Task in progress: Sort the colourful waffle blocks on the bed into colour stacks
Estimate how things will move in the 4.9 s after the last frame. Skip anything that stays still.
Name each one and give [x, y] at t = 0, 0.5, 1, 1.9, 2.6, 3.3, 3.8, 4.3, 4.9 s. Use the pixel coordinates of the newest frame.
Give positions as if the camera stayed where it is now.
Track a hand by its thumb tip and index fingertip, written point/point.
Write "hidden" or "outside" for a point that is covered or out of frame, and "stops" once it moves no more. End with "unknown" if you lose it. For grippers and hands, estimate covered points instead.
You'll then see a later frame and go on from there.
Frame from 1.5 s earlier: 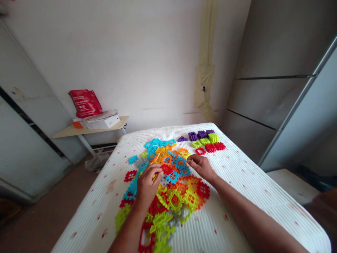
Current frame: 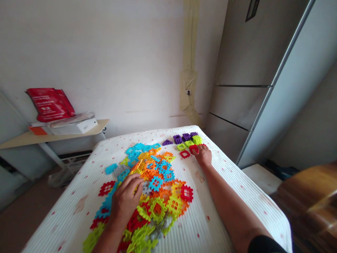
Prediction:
red square waffle block: [187, 193] [187, 193] [191, 192] [156, 171] [157, 170] [196, 147] [194, 147] [193, 148] hidden
left hand: [140, 183]/[143, 181] [149, 187]/[153, 185] [184, 197]/[189, 197] [153, 170]/[150, 170] [153, 172]/[150, 172] [116, 171]/[115, 172] [112, 175]/[111, 179] [105, 179]/[107, 180] [108, 188]/[103, 188]
right hand: [194, 150]/[196, 149] [194, 148]/[195, 150] [186, 159]/[189, 166] [181, 159]/[183, 163] [154, 178]/[157, 167] [194, 148]/[197, 145] [193, 149]/[196, 147] [192, 148]/[196, 144] [186, 152]/[184, 150]

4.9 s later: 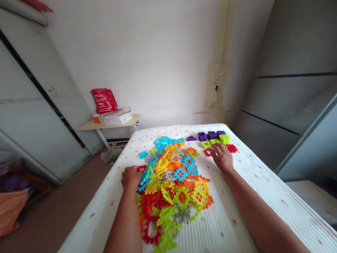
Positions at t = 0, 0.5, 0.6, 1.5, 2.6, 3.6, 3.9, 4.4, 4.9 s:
red square waffle block: [141, 169] [142, 160] [145, 157] [179, 161] [175, 162] [221, 147] stops
left hand: [142, 169]/[139, 168] [139, 162]/[136, 163] [142, 160]/[139, 161] [171, 166]/[174, 162] [173, 165]/[171, 170] [172, 164]/[172, 165] [172, 164]/[172, 165] [171, 163]/[170, 164] [149, 160]/[149, 160]
right hand: [212, 149]/[210, 148] [204, 154]/[201, 153] [202, 155]/[199, 154] [183, 165]/[183, 160] [175, 173]/[177, 162] [220, 147]/[225, 144] [219, 147]/[224, 146] [219, 147]/[224, 145] [195, 159]/[196, 161]

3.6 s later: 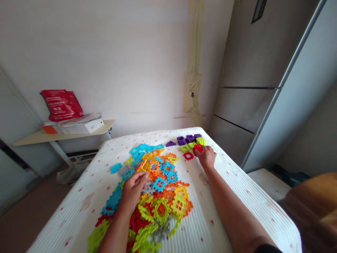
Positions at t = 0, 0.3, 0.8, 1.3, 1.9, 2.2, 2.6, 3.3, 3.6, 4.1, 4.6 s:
red open-frame waffle block: hidden hidden hidden hidden hidden [154, 175] [166, 175] [187, 155] stops
left hand: [148, 175]/[149, 176] [148, 175]/[148, 176] [147, 175]/[147, 176] [120, 175]/[121, 175] [120, 175]/[121, 175] [124, 175]/[125, 175] [123, 175]/[125, 174] [129, 175]/[129, 174] stops
right hand: [197, 150]/[201, 147] [196, 150]/[200, 149] [196, 150]/[200, 148] [174, 165]/[174, 167] [148, 203]/[142, 189] [161, 175]/[159, 167] [164, 176]/[163, 173] [187, 159]/[184, 150] [191, 162]/[187, 154] [185, 162]/[190, 156] [187, 158]/[190, 154]

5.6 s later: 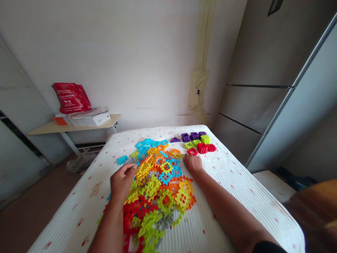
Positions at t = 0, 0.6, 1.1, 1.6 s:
left hand: [135, 167]/[135, 166] [135, 167]/[135, 167] [136, 167]/[136, 167] [121, 158]/[125, 159]

